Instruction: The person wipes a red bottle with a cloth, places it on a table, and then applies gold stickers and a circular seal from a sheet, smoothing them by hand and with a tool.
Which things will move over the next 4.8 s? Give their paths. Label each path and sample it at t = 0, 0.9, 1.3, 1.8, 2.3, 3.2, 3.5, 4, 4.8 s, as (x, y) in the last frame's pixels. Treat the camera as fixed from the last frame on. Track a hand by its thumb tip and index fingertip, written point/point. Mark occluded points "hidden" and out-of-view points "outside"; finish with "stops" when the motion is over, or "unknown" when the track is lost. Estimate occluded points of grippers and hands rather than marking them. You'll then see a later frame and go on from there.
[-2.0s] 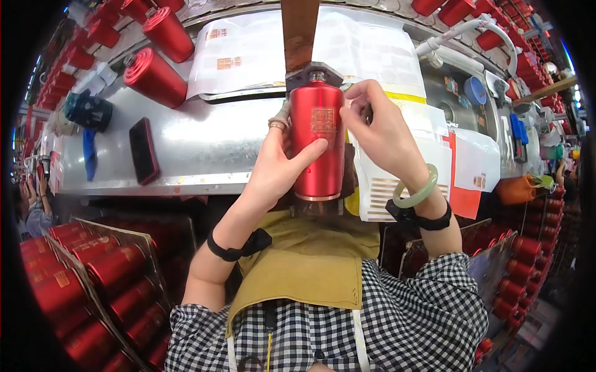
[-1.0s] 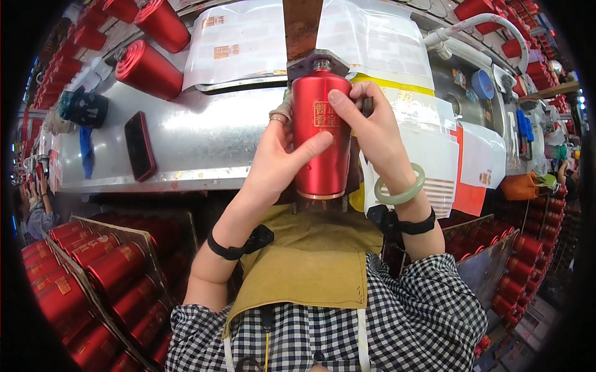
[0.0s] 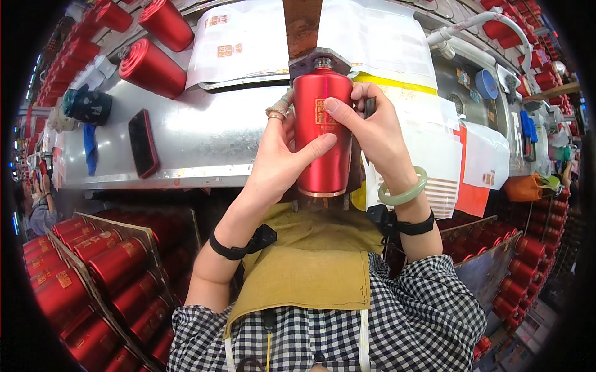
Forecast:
dark flat scraper: (369, 107) (355, 169) (343, 177) (342, 177) (347, 170) hidden hidden (354, 162) (342, 175)
left hand: (333, 138)/(300, 92) (322, 131)/(301, 96) (320, 124)/(300, 93) (317, 122)/(299, 90) (300, 115)/(286, 88) (334, 138)/(297, 90) (333, 135)/(299, 87) (320, 127)/(297, 90) (318, 125)/(296, 89)
right hand: (327, 105)/(346, 100) (362, 152)/(359, 133) (345, 164)/(342, 146) (344, 165)/(343, 148) (358, 152)/(354, 136) (329, 106)/(346, 104) (329, 104)/(345, 101) (357, 150)/(355, 130) (344, 165)/(341, 145)

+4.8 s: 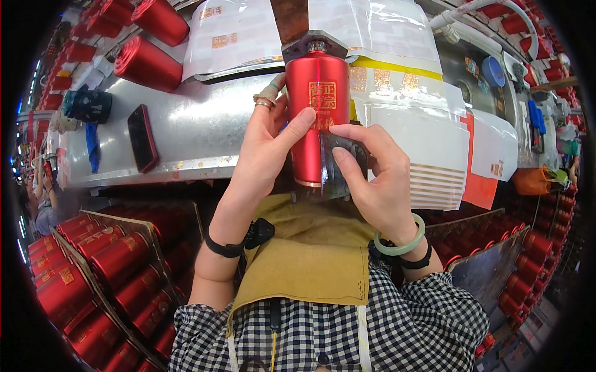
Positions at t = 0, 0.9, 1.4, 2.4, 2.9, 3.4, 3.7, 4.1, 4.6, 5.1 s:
dark flat scraper: (339, 165) (384, 89) (365, 118) (364, 102) (367, 87) (315, 148) (335, 97) (345, 44) (317, 92) (384, 8)
left hand: (312, 111)/(291, 76) (328, 125)/(291, 76) (312, 104)/(292, 74) (311, 103)/(293, 72) (327, 121)/(294, 73) (231, 99)/(238, 82) (234, 102)/(248, 87) (246, 100)/(259, 85) (236, 103)/(257, 88) (262, 88)/(286, 81)
right hand: (341, 154)/(338, 132) (390, 88)/(393, 57) (327, 125)/(343, 113) (331, 106)/(347, 102) (371, 74)/(358, 52) (332, 171)/(314, 168) (353, 124)/(335, 119) (370, 50)/(352, 34) (336, 111)/(318, 108) (391, 17)/(393, 2)

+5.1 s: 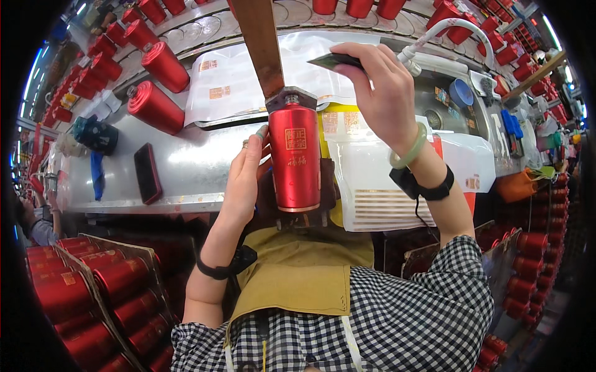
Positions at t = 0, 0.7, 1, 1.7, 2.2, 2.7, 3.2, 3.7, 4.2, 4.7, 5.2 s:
red bottle with gold lettering: (295, 156) (302, 155) (359, 193) (512, 308) (510, 314) (512, 318) (517, 314) stops
dark flat scraper: (334, 62) (298, 53) (367, 97) hidden hidden hidden hidden hidden hidden hidden hidden
left hand: (250, 133)/(270, 127) (283, 129)/(290, 128) (319, 172)/(307, 136) (391, 149)/(410, 112) (336, 106)/(335, 78) (331, 108)/(331, 88) (232, 113)/(227, 83) unknown
right hand: (341, 68)/(340, 56) (312, 58)/(309, 43) (348, 121)/(352, 108) (516, 313)/(516, 313) (522, 317)/(521, 322) (495, 309)/(503, 303) (505, 303)/(507, 300) (505, 303)/(507, 300) (494, 282)/(505, 269) (471, 209)/(482, 186) (372, 122)/(372, 98)

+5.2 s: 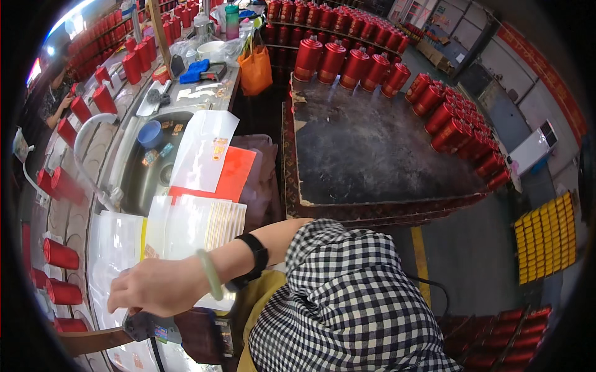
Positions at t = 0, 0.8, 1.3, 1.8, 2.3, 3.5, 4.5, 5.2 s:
dark flat scraper: hidden (200, 327) (198, 323) (175, 301) hidden (155, 223) hidden hidden
large translucent white cover sheet: (119, 274) (119, 274) (119, 274) (119, 274) (119, 274) (119, 274) (119, 274) (110, 312)
small gold lettering sticker: hidden (134, 358) (134, 358) (131, 349) (128, 338) (151, 250) (160, 247) (160, 247)
small gold lettering sticker: hidden (116, 356) (116, 356) (116, 356) (120, 355) hidden (165, 264) (172, 268)
left hand: (140, 341)/(130, 333) (162, 335)/(160, 328) (159, 334)/(152, 332) (145, 337)/(133, 341) (132, 345)/(121, 346) (125, 355)/(117, 352) (193, 283)/(176, 261) outside/(142, 370)
right hand: (141, 309)/(124, 306) (213, 347)/(157, 313) (212, 338)/(155, 312) (185, 319)/(157, 306) (124, 318)/(118, 314) (158, 234)/(159, 229) (137, 217)/(136, 215) (96, 242)/(93, 242)

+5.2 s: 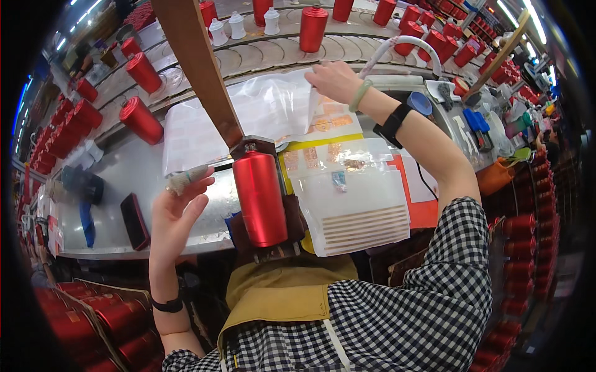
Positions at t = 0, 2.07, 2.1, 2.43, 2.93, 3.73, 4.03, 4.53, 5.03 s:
dark flat scraper: hidden (380, 125) (383, 126) hidden hidden hidden (370, 168) (329, 210) (338, 217)
left hand: (205, 198)/(204, 169) (194, 181)/(179, 163) (196, 182)/(181, 163) (206, 186)/(191, 163) (215, 183)/(203, 161) (207, 250)/(209, 242) (171, 236)/(169, 235) (168, 225)/(166, 226) (157, 218)/(153, 218)
right hand: (316, 85)/(314, 81) (365, 113)/(354, 109) (367, 114)/(357, 110) (396, 135)/(394, 132) (442, 176)/(447, 176) (370, 149)/(371, 143) (351, 173)/(351, 165) (311, 204)/(313, 183) (313, 211)/(320, 191)

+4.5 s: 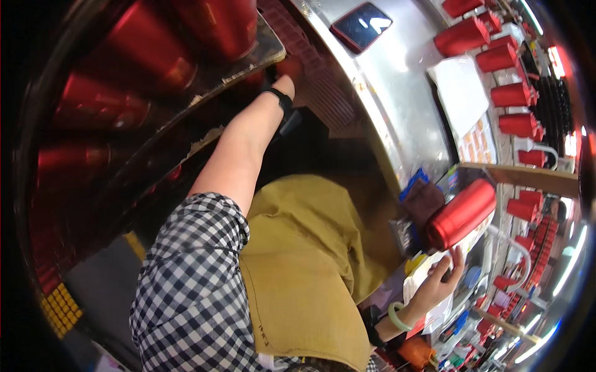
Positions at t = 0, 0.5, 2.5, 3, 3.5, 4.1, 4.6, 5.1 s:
dark flat scraper: (445, 273) (440, 282) hidden hidden (417, 158) (384, 104) (364, 77) (360, 90)
left hand: (296, 56)/(290, 53) (305, 43)/(300, 36) (286, 21)/(288, 22) (291, 28)/(292, 29) (288, 146)/(286, 149) (267, 179)/(267, 183) (290, 100)/(283, 91) (254, 24)/(248, 27)

